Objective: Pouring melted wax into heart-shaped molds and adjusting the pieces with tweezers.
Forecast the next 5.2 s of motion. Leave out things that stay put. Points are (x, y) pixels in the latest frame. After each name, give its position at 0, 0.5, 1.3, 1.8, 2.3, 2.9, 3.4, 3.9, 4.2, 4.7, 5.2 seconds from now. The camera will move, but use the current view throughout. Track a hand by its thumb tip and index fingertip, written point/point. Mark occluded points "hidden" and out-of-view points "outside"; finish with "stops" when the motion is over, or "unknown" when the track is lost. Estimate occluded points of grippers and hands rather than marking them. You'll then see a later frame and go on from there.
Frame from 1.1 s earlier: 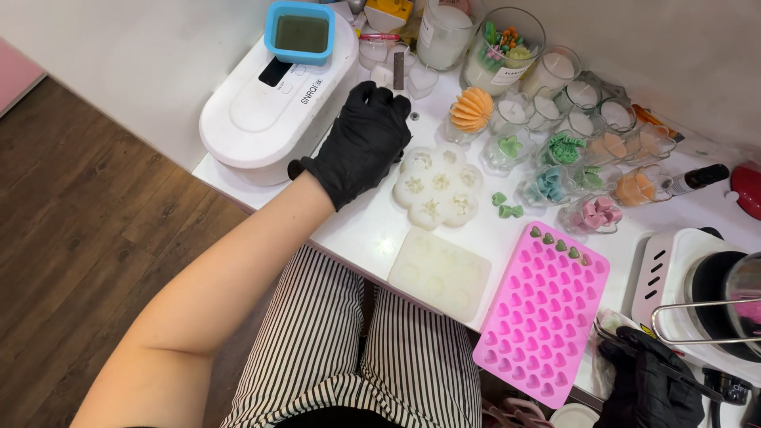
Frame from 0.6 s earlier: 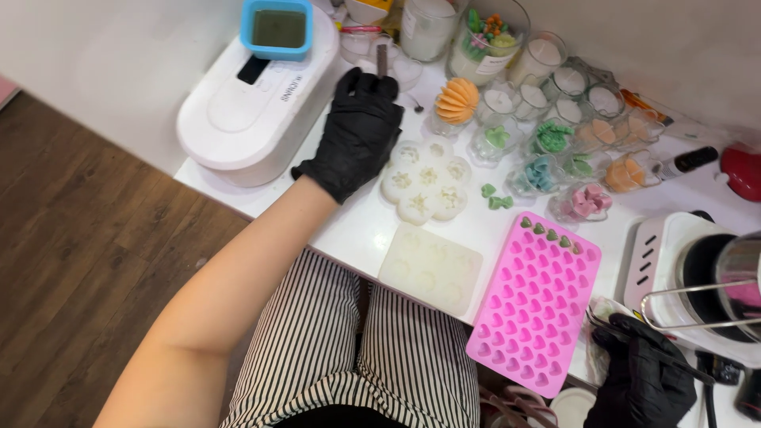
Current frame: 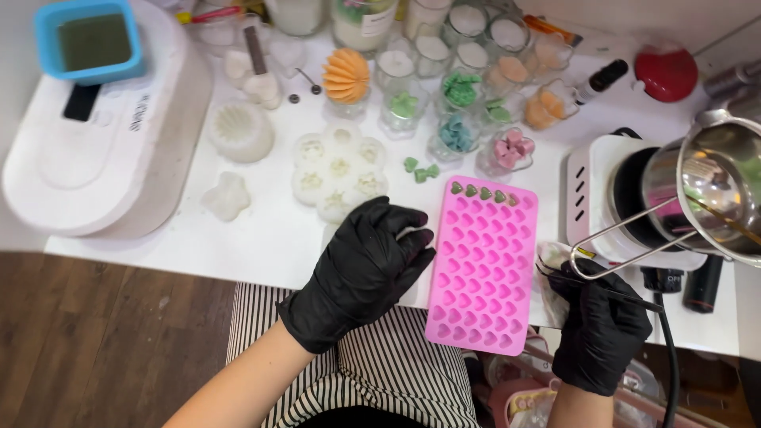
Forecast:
metal tweezers: (598, 287) (555, 289) (623, 388) (594, 387) (578, 317) (527, 265) (523, 261) (522, 261) (548, 275) (595, 315) (732, 322)
long gold spoon: (725, 221) (725, 221) (725, 221) (725, 221) (725, 221) (725, 221) (725, 221) (725, 221) (725, 221) (725, 221) outside
left hand: (424, 255)/(424, 233) (433, 265)/(449, 231) (435, 286)/(453, 254) (497, 367)/(519, 323) (494, 354)/(529, 298) (460, 304)/(471, 264) (457, 289)/(469, 255) (457, 288)/(470, 254) (458, 285)/(472, 252) (456, 287)/(475, 255) (448, 295)/(474, 264)
right hand: (587, 277)/(587, 263) (530, 285)/(545, 263) (591, 377)/(617, 368) (566, 368)/(595, 362) (552, 305)/(569, 287) (505, 255)/(515, 236) (503, 252)/(509, 228) (503, 253)/(509, 229) (518, 263)/(523, 244) (592, 314)/(593, 301) unknown

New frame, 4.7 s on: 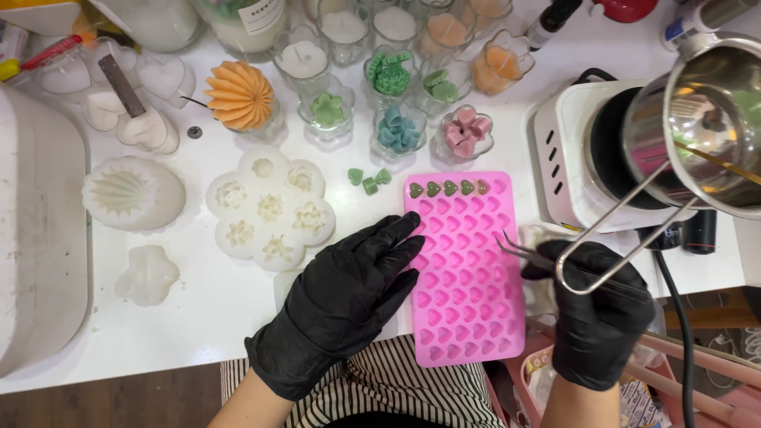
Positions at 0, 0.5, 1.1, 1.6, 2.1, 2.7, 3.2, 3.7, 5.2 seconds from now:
metal tweezers: (568, 269) (711, 249) outside outside outside outside outside outside outside
long gold spoon: (722, 164) (754, 159) outside outside outside outside outside (749, 162) (741, 174)
left hand: (410, 282)/(421, 244) (404, 292)/(421, 254) (398, 293)/(419, 259) (397, 288)/(418, 258) (397, 287)/(420, 257) (397, 289)/(420, 258) (396, 288)/(420, 259) (392, 287)/(415, 257) (390, 284)/(414, 252)

